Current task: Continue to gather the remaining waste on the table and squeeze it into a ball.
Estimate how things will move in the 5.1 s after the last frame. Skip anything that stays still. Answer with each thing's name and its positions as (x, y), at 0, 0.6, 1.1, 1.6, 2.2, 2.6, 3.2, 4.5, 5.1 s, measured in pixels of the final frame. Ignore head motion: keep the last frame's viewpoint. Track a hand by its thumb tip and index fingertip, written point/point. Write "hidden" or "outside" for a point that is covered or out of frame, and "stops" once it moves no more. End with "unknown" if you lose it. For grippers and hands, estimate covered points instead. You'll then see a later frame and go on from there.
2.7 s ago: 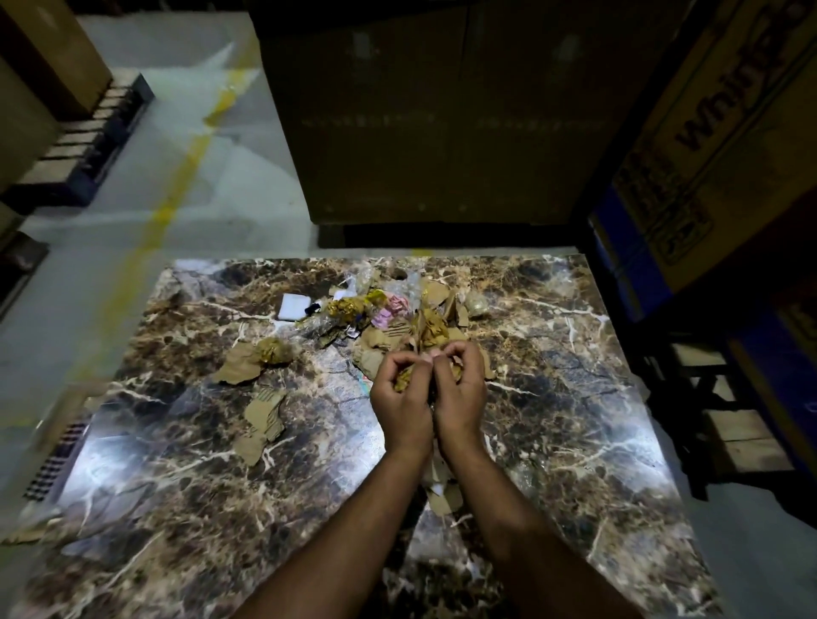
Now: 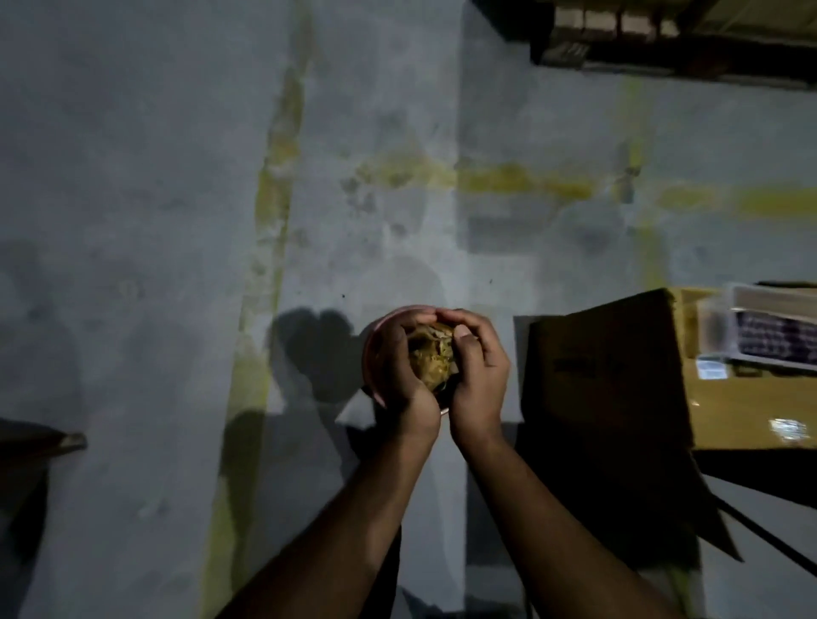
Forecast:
bunch of crumpled brown tape and cardboard: (431, 354) (413, 359) (413, 344) (415, 339) (421, 350) (424, 358) stops
left hand: (400, 327)/(421, 320) (399, 343)/(407, 332) (412, 378)/(411, 346) (408, 366)/(406, 341) (563, 492)/(562, 405) outside outside outside outside
right hand: (453, 319)/(422, 322) (423, 339)/(424, 323) (414, 372)/(419, 344) (412, 362)/(417, 338) (583, 510)/(607, 435) outside outside outside outside

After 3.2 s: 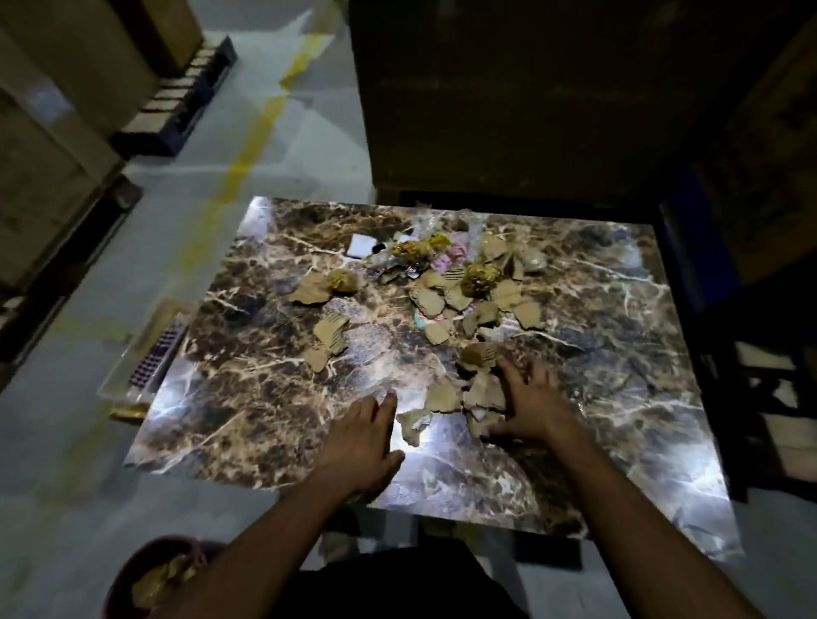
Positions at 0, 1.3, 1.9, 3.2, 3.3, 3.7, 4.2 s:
bunch of torn cardboard scraps: (462, 398) (441, 354) (441, 354) (440, 342) (442, 336) (457, 328) (456, 317)
crumpled brown tape ball: (341, 281) (341, 281) (343, 277) (367, 279) stops
left hand: (404, 451)/(391, 392) (371, 359)/(350, 335) (346, 288)/(329, 277) (435, 343)/(423, 330) (438, 340)/(429, 323) (456, 329)/(454, 316) (451, 305)/(455, 317)
right hand: (481, 430)/(502, 355) (548, 356)/(565, 335) (537, 277)/(543, 265) (450, 339)/(453, 321) (454, 336)/(453, 321) (457, 332)/(452, 316) (458, 288)/(452, 302)

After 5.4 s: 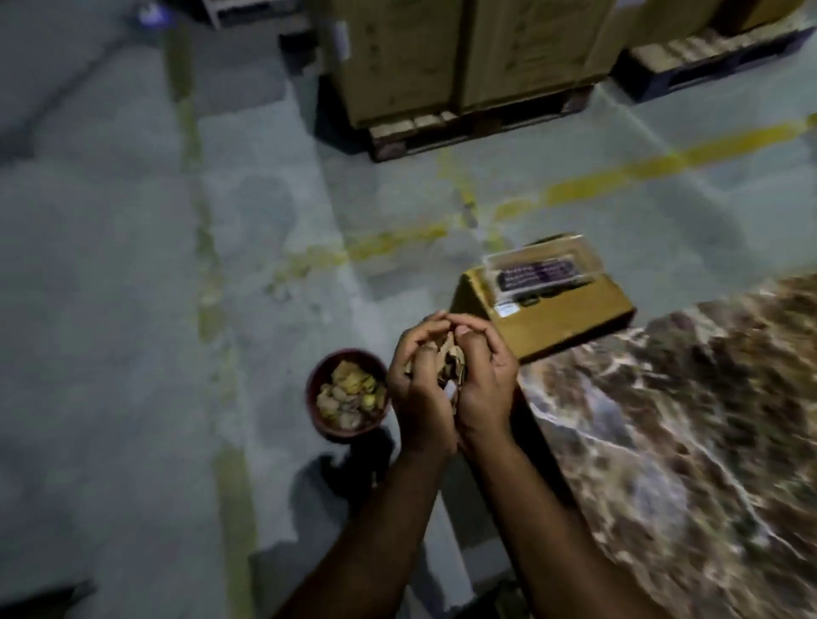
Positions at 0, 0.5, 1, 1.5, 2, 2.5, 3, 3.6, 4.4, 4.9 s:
bunch of torn cardboard scraps: (449, 362) (323, 360) (337, 386) (351, 395) (353, 397) (363, 388) (363, 388) hidden hidden hidden
left hand: (433, 348)/(449, 331) (309, 349)/(312, 334) (320, 379)/(315, 368) (350, 408)/(341, 387) (347, 400)/(341, 385) (360, 383)/(350, 352) (605, 436)/(613, 364) outside outside outside
right hand: (456, 334)/(444, 327) (325, 340)/(313, 338) (338, 368)/(339, 358) (347, 405)/(352, 379) (352, 395)/(349, 375) (363, 373)/(367, 345) (622, 440)/(642, 386) outside outside outside

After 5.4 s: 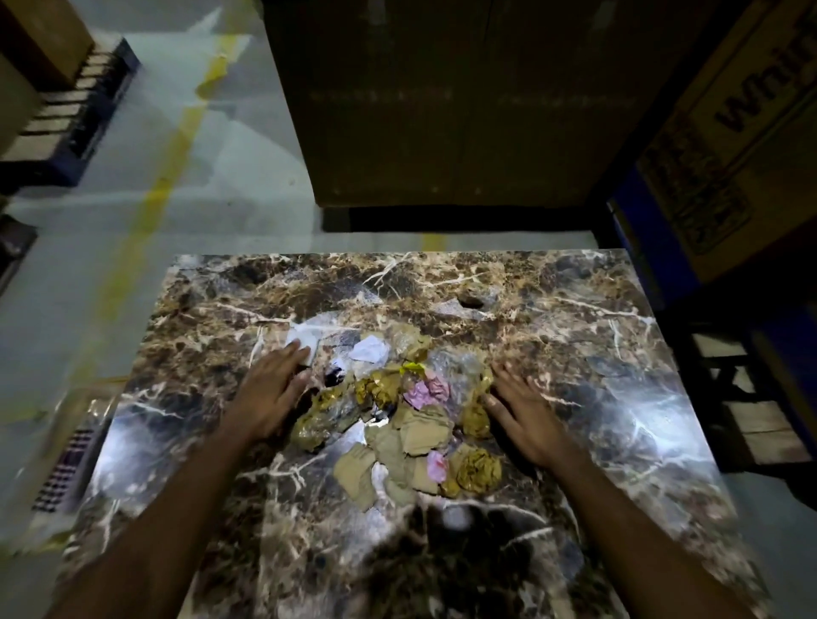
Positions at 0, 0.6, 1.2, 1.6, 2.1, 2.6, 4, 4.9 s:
bunch of cardboard, plastic and pink paper: (412, 415) (413, 418) (418, 397) (423, 394) (430, 403) (439, 394) (449, 374) (317, 476)
white square scrap: (301, 340) (289, 471) hidden hidden hidden hidden hidden hidden
crumpled brown tape ball: (474, 470) (467, 470) (446, 471) (436, 500) stops
left hand: (304, 371)/(306, 345) (292, 479)/(283, 453) (421, 452)/(392, 418) (411, 422)/(387, 390) (434, 426)/(418, 390) (431, 406)/(427, 387) (426, 366)/(437, 362) (299, 483)/(302, 418)
right hand: (489, 396)/(487, 366) (482, 504)/(487, 448) (446, 454)/(456, 413) (444, 425)/(454, 374) (439, 455)/(433, 432) (446, 412)/(437, 401) (445, 388)/(451, 352) (300, 507)/(278, 463)

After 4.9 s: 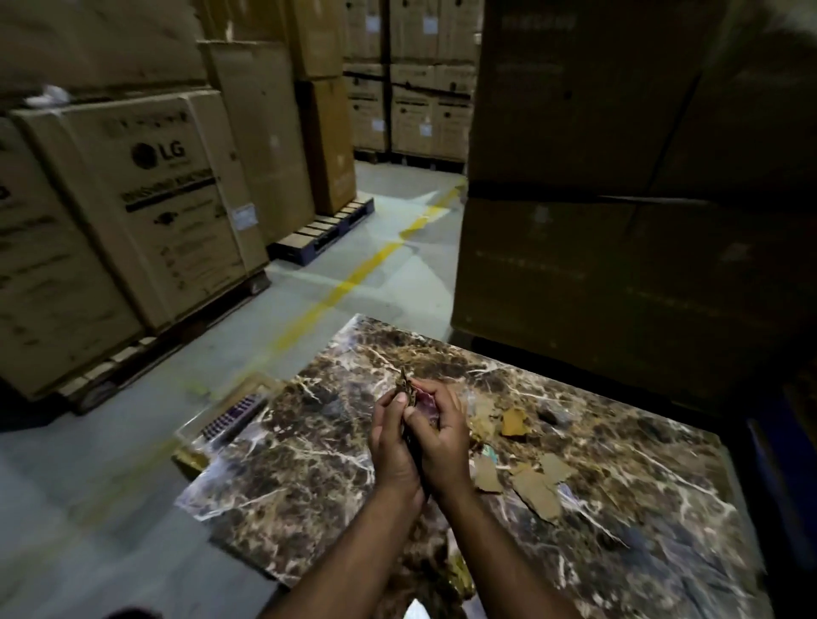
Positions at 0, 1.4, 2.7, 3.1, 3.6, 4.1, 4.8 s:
bunch of cardboard, plastic and pink paper: (416, 403) outside outside outside outside stops
left hand: (410, 397)/(412, 392) outside outside outside outside outside (154, 527)/(163, 480)
right hand: (406, 405)/(405, 383) outside outside outside outside outside (192, 511)/(217, 467)

